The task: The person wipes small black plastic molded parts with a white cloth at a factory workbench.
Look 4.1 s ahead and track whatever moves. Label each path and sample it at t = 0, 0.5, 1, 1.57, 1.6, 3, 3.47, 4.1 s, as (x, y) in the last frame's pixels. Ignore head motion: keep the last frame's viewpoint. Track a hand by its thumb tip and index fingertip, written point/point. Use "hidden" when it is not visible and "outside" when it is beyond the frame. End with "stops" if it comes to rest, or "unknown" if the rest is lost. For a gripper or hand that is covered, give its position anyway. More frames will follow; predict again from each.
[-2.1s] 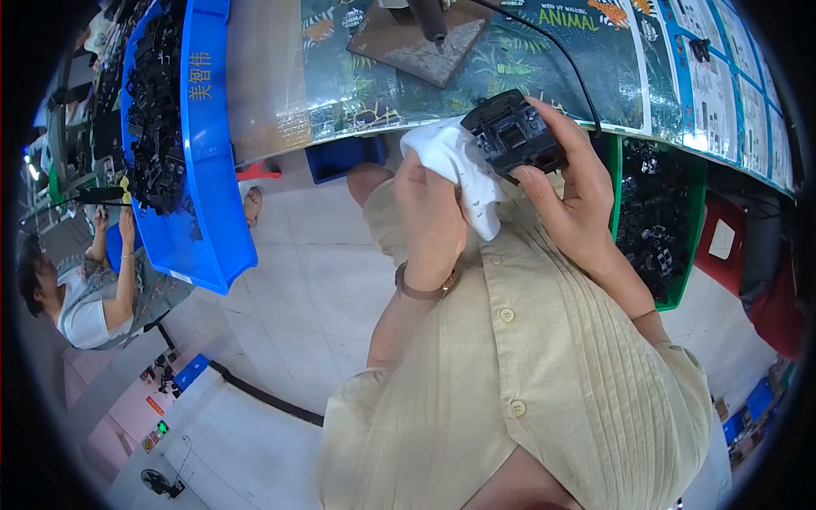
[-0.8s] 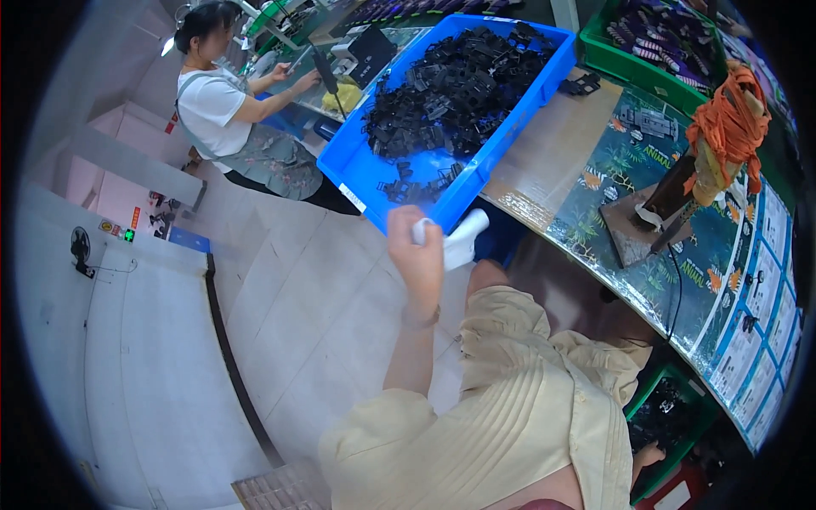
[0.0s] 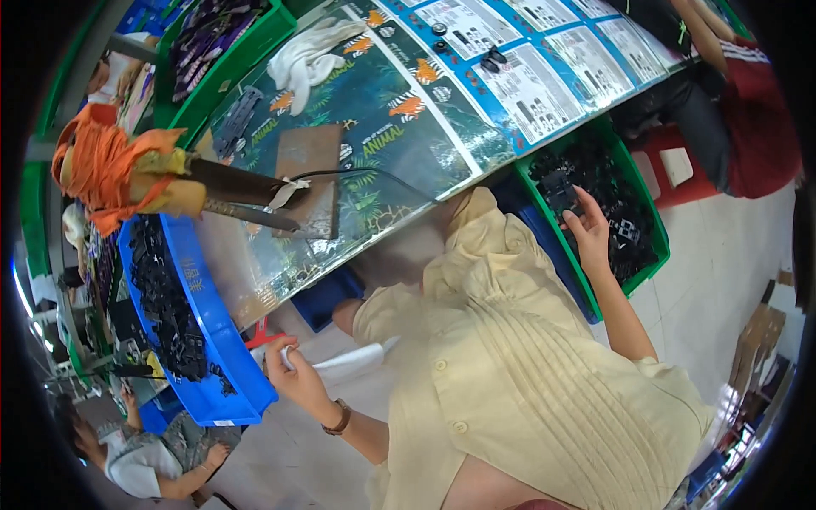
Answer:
white cloth: (347, 358) (322, 367) (284, 402) (282, 400) (281, 400) (384, 316) (395, 329) (357, 311)
black plastic molded chassis: hidden hidden hidden hidden hidden (346, 255) (349, 247) (341, 237)
left hand: (290, 354)/(292, 346) (271, 376)/(272, 368) (229, 390)/(224, 390) (238, 364)/(222, 352) (236, 365)/(221, 355) (338, 280)/(333, 261) (374, 340)/(372, 325) (337, 328)/(337, 311)
right hand: (567, 214)/(574, 188) (568, 209)/(573, 182) (602, 193)/(607, 181) (590, 186)/(597, 177) (588, 185)/(594, 175) (356, 261)/(337, 233) (349, 245)/(344, 232) (344, 234)/(337, 220)

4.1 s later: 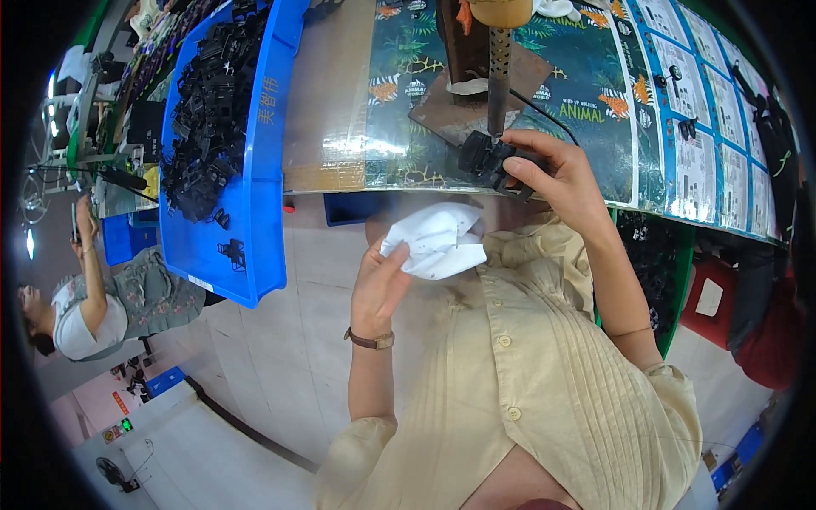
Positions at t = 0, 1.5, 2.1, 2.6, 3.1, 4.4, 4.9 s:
white cloth: (437, 240) (444, 167) (433, 162) (418, 161) hidden (432, 153) (460, 154)
black plastic molded chassis: (500, 163) (503, 165) (502, 165) (501, 164) (501, 165) (498, 163) (502, 183)
left hand: (406, 244)/(415, 227) (410, 151)/(427, 134) (378, 136)/(408, 120) (359, 137)/(394, 112) unknown
right hand: (511, 163)/(502, 144) (516, 165)/(505, 142) (517, 166)/(504, 141) (516, 166)/(504, 140) (515, 166)/(503, 144) (516, 164)/(503, 142) (517, 182)/(514, 165)

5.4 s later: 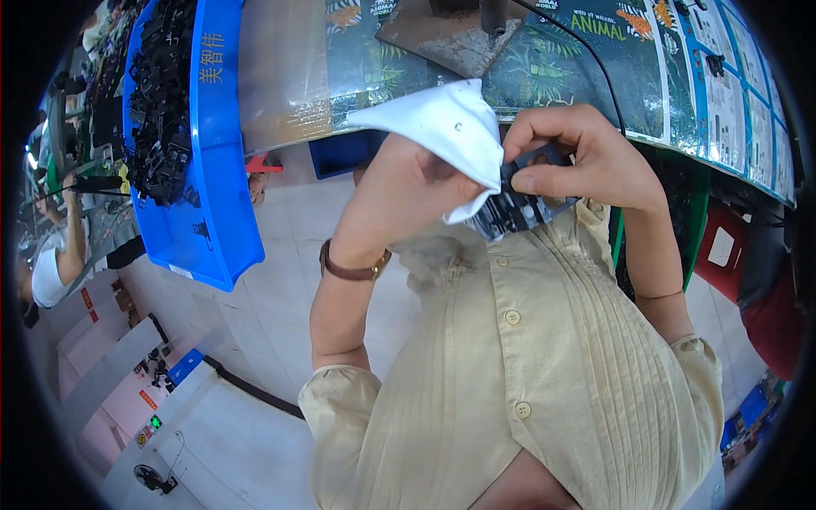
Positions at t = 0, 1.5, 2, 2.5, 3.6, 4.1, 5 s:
white cloth: (449, 130) (440, 157) (423, 138) (449, 117) (455, 104) (460, 102) (464, 99)
black plastic molded chassis: (520, 198) (508, 208) (529, 144) (521, 77) stops
left hand: (488, 186)/(487, 138) (417, 160)/(438, 118) (389, 140)/(404, 101) (407, 115)/(413, 87) (431, 86)/(439, 63) (434, 87)/(442, 60) (438, 76)/(453, 61)
right hand: (519, 188)/(516, 166) (533, 210)/(519, 167) (559, 146)/(537, 110) (545, 65)/(525, 46) (549, 61)/(523, 47) (554, 63)/(525, 46) (556, 61)/(526, 47)

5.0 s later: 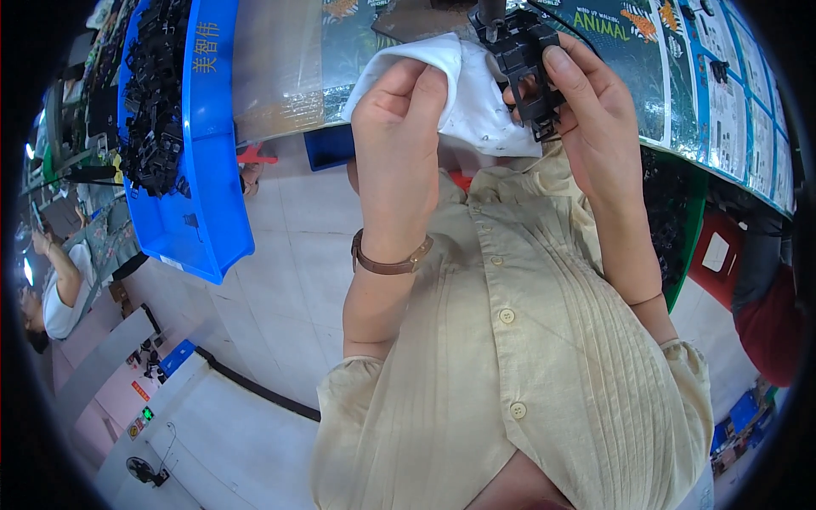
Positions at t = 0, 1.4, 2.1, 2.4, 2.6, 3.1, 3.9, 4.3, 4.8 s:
white cloth: (462, 93) (480, 107) (471, 108) (471, 112) (471, 116) (487, 125) (451, 150) (528, 230) (536, 232)
black plastic molded chassis: (525, 71) (541, 101) (545, 115) (542, 120) (549, 127) (560, 145) (574, 161) (566, 163) (575, 165)
left hand: (436, 68)/(452, 53) (466, 104)/(488, 93) (506, 117)/(514, 116) (504, 122)/(511, 117) (506, 129)/(513, 126) (514, 146)/(519, 134) (478, 151)/(485, 128) (548, 184)/(539, 178) (553, 189)/(544, 180)
right hand: (558, 58)/(527, 42) (562, 120)/(559, 75) (557, 138)/(562, 93) (558, 145)/(559, 101) (562, 148)/(568, 105) (577, 164)/(578, 121) (587, 178)/(582, 133) (583, 185)/(586, 133) (588, 189)/(590, 129)

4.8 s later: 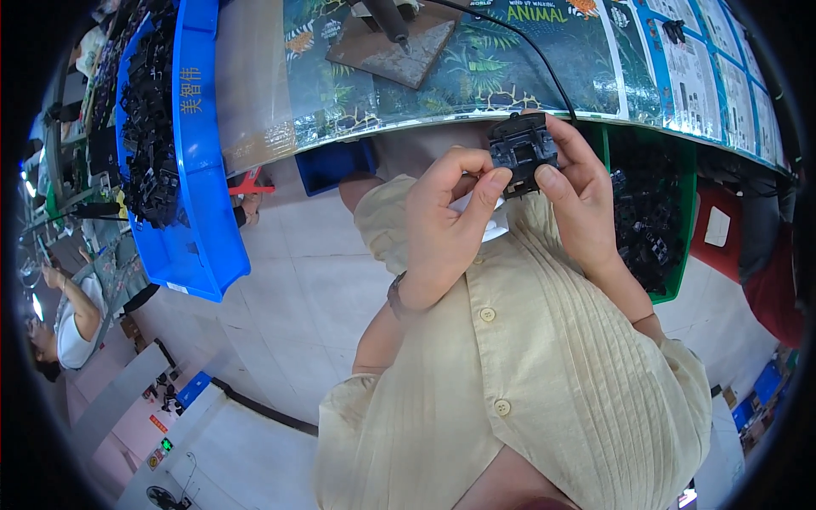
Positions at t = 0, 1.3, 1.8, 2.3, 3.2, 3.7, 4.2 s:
white cloth: (492, 222) (243, 257) (229, 205) (216, 300) (232, 227) (236, 220) (224, 233)
small black plastic piece: hidden hidden (156, 165) (142, 251) (485, 211) (489, 200) (493, 197)
left hand: (502, 178)/(494, 171) (182, 224)/(176, 227) (172, 175)/(163, 177) (132, 258)/(125, 233) (180, 219)/(169, 225) (180, 185)/(175, 185) (172, 192)/(160, 190)
right hand: (538, 172)/(537, 114) (648, 184)/(658, 187) (615, 163)/(614, 153) (556, 175)/(549, 175) (475, 179)/(466, 190) (477, 167)/(468, 178) (484, 165)/(474, 176)

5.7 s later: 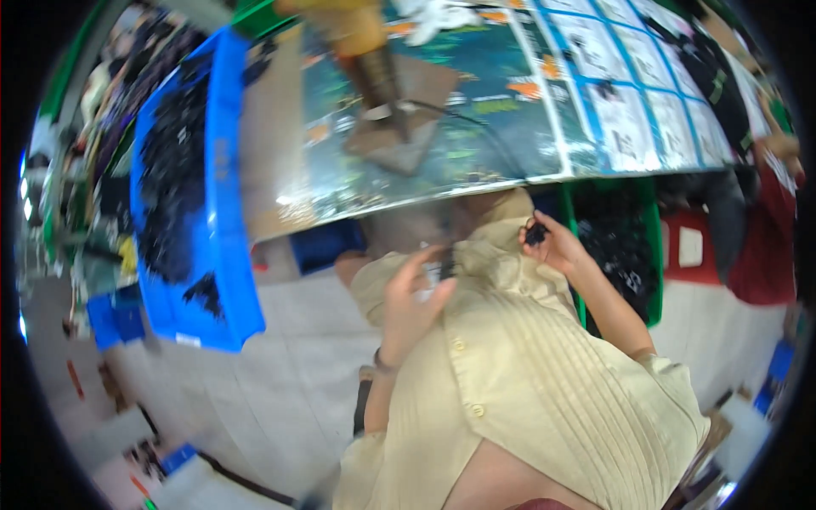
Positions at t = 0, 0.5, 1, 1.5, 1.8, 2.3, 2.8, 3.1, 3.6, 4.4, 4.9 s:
white cloth: (428, 280) (433, 301) (438, 326) (430, 319) (419, 310) (438, 308) (449, 297) (448, 289) (454, 248) (425, 260) (390, 258)
black plastic molded chassis: (446, 263) (470, 239) (472, 265) (469, 285) (465, 273) (463, 273) (464, 265) (467, 266) (467, 296) (464, 247) (453, 248)
left hand: (458, 287)/(447, 254) (469, 290)/(460, 254) (450, 297)/(476, 290) (439, 260)/(457, 280) (421, 253)/(442, 253) (454, 260)/(458, 266) (458, 250)/(462, 256) (455, 253)/(458, 254) (458, 273)/(460, 268) (420, 267)/(405, 261) (391, 256)/(396, 249)
right hand: (542, 215)/(534, 226) (577, 226)/(574, 211) (499, 269)/(494, 203) (488, 299)/(465, 265) (479, 296)/(464, 258) (475, 273)/(476, 261) (473, 271)/(473, 255) (476, 271)/(476, 249) (481, 300)/(479, 278) (478, 251)/(474, 235) (465, 251)/(457, 229)

